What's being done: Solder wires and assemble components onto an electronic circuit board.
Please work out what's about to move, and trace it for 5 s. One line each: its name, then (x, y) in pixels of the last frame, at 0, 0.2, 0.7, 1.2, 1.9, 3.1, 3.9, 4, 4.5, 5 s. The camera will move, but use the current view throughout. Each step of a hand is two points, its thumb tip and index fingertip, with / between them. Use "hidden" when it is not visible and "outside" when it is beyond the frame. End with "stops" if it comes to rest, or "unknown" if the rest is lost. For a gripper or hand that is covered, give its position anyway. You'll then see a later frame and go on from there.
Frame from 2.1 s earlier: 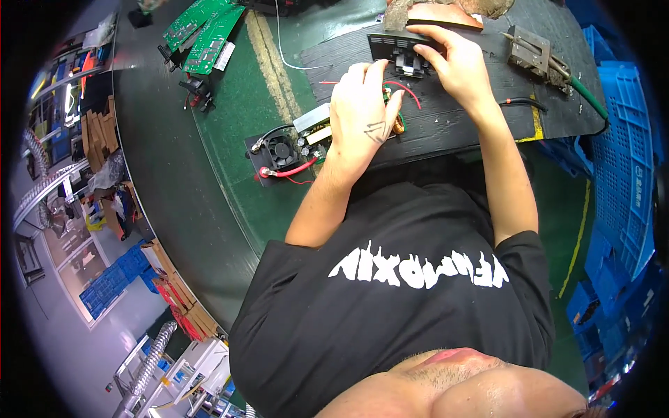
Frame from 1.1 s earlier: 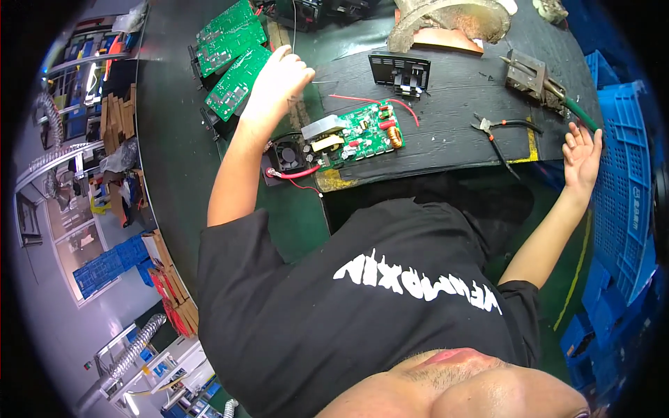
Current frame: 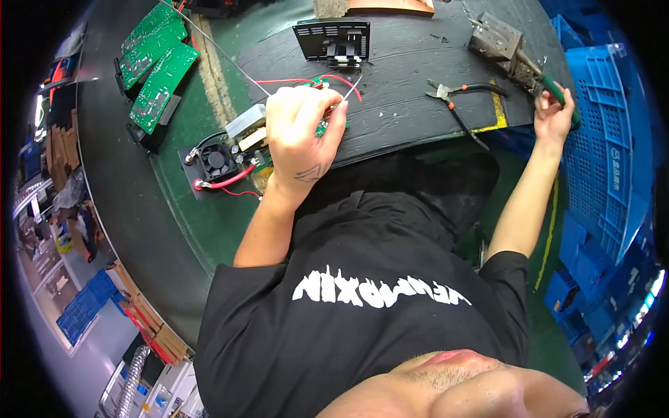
green-handled soldering iron: (541, 77) (546, 77) (546, 101) (550, 132) (392, 88) (390, 86) (388, 85) (387, 85) (388, 85) (399, 86)
black plastic socket panel: (333, 42) (333, 42) (333, 42) (343, 47) (354, 44) (350, 46) (354, 46) (355, 46) (349, 47) (349, 47)
silver solder wire: (261, 89) (261, 90) (267, 90) (347, 80) (350, 75) (342, 75) (349, 75) (351, 76) (341, 73) (344, 73)
left hand: (342, 105)/(337, 103) (341, 107)/(337, 103) (342, 100)/(337, 92) (342, 71)/(334, 74) (341, 86)/(340, 75) (335, 87)/(333, 76) (342, 54)/(340, 56) (342, 51)/(341, 50) (333, 86)/(332, 72) (335, 83)/(333, 73)
right hand: (567, 90)/(551, 77) (578, 97)/(561, 86) (585, 138)/(572, 124) (585, 192)/(574, 172) (520, 162)/(503, 138) (522, 155)/(501, 132) (522, 153)/(502, 130) (522, 153)/(501, 130) (523, 154)/(501, 131) (528, 158)/(505, 134)

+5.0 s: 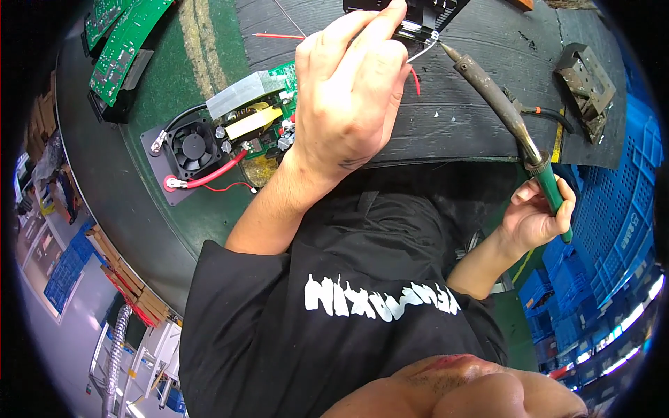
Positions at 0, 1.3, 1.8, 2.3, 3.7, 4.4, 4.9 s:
green-handled soldering iron: (525, 138) (525, 130) (529, 133) (526, 127) (542, 140) (531, 135) (520, 130)
silver solder wire: (419, 54) (417, 51) (426, 50) (418, 51) (207, 38) stops
left hand: (392, 61)/(397, 48) (393, 59)/(396, 44) (401, 59)/(407, 43) (418, 25)/(416, 32) (337, 32)/(318, 15) (410, 64)/(406, 55) (403, 48)/(412, 30)
right hand: (571, 214)/(557, 175) (575, 210)/(561, 172) (577, 214)/(563, 175) (577, 209)/(562, 169) (575, 216)/(567, 185) (571, 209)/(560, 174) (570, 206)/(554, 169)

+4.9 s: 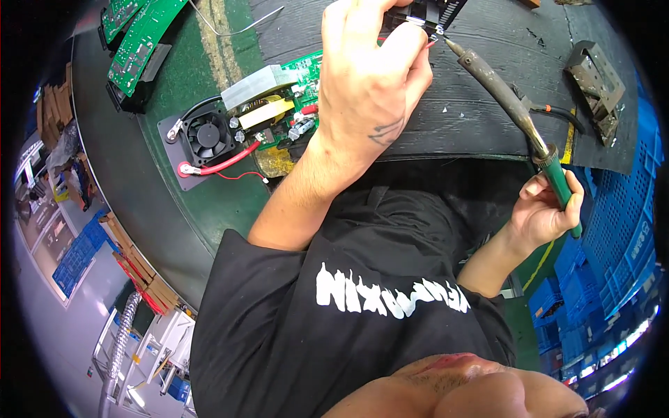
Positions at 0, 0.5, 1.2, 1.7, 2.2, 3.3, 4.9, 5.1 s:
green-handled soldering iron: (530, 129) (524, 125) (524, 124) (525, 128) (527, 129) (538, 141) (548, 149) (548, 150)
left hand: (409, 44)/(416, 25) (412, 29)/(421, 17) (409, 28)/(418, 16) (415, 31)/(423, 18) (417, 36)/(425, 19) (408, 27)/(419, 17) (378, 32)/(366, 28) (359, 30)/(354, 19)
right hand: (580, 207)/(564, 168) (577, 200)/(560, 161) (577, 202)/(561, 164) (578, 203)/(561, 165) (580, 208)/(565, 170) (580, 219)/(568, 181) (581, 226)/(573, 189) (582, 226)/(572, 188)

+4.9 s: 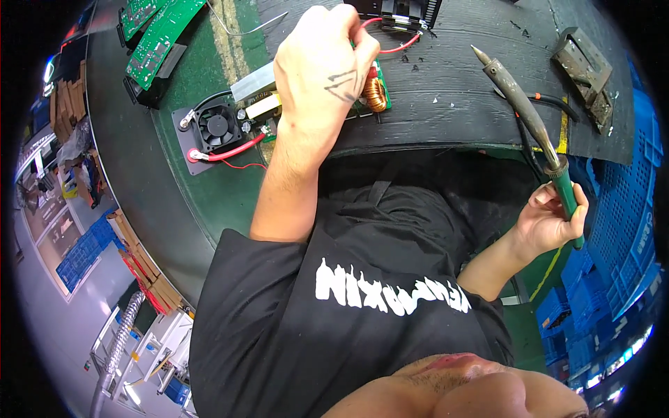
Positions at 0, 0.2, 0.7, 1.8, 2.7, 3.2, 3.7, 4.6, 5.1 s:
green-handled soldering iron: (545, 141) (545, 142) (541, 135) (531, 132) (523, 126) stops
left hand: (372, 31)/(360, 28) (355, 30)/(351, 21) (383, 45)/(381, 33) (409, 54)/(405, 36) (408, 56)/(406, 36) (409, 56)/(405, 38) stops
right hand: (583, 216)/(572, 179) (584, 217)/(571, 179) (583, 210)/(570, 172) (584, 208)/(568, 170) (580, 201)/(564, 164) stops

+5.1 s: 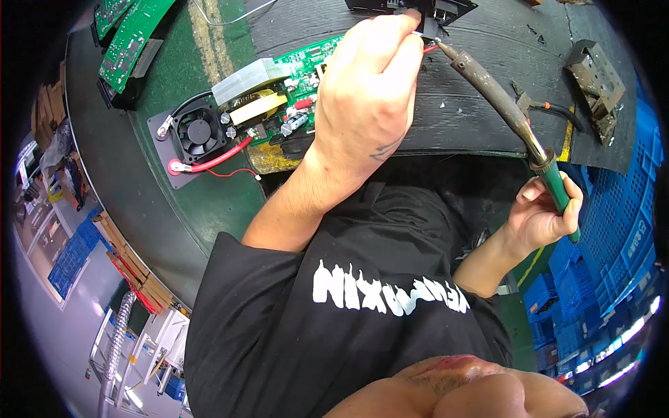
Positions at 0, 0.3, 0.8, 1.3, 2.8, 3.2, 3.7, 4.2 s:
green-handled soldering iron: (526, 134) (528, 131) (535, 137) hidden (554, 161) (558, 151) (541, 145) (546, 147)
black plastic socket panel: (421, 7) (422, 5) (420, 5) (419, 5) (114, 121) (69, 240) (160, 242) (153, 299)
circuit board with fan and red wires: (261, 108) (261, 108) (261, 108) (261, 108) (210, 205) (140, 157) (137, 200) (131, 274)
circuit board with fan and ribbon cable: (131, 44) (131, 44) (131, 44) (131, 44) (131, 44) (131, 44) (131, 44) (141, 28)
left hand: (414, 58)/(417, 38) (416, 56)/(419, 35) (413, 55)/(417, 37) (413, 50)/(418, 34) outside (76, 188)/(77, 186) (140, 233)/(143, 234) (148, 55)/(110, 27)

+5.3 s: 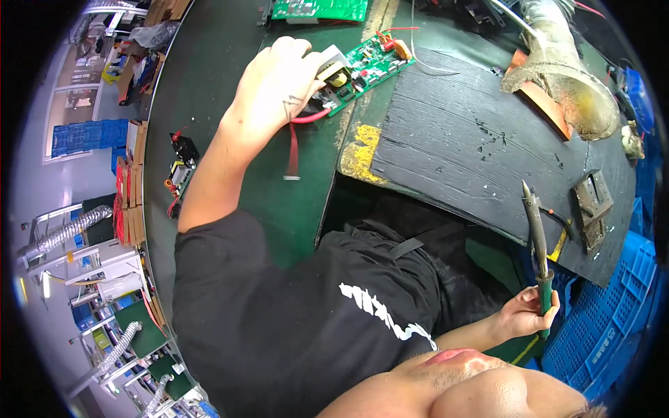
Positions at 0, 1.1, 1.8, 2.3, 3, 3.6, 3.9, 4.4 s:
green-handled soldering iron: (541, 254) (529, 273) (540, 282) (537, 290) (539, 290) (546, 286) (549, 287) (544, 295)
silver solder wire: (416, 57) (416, 57) (416, 57) (416, 57) (441, 57) (446, 77) (420, 61) (420, 61)
circuit board with fan and ribbon cable: (350, 76) (340, 73) (407, 128) (406, 111) stops
left hand: (328, 76)/(321, 58) (323, 82)/(313, 51) (385, 132)/(406, 97) (385, 112)/(412, 73) (427, 55)/(437, 48) (415, 73)/(429, 67) (408, 45)/(404, 29) (426, 9)/outside
right hand: (555, 313)/(554, 288) (540, 336)/(542, 310) (542, 346)/(548, 320) (535, 350)/(541, 327) (536, 351)/(542, 326) (544, 345)/(549, 322) (545, 346)/(550, 324) (538, 354)/(543, 331)

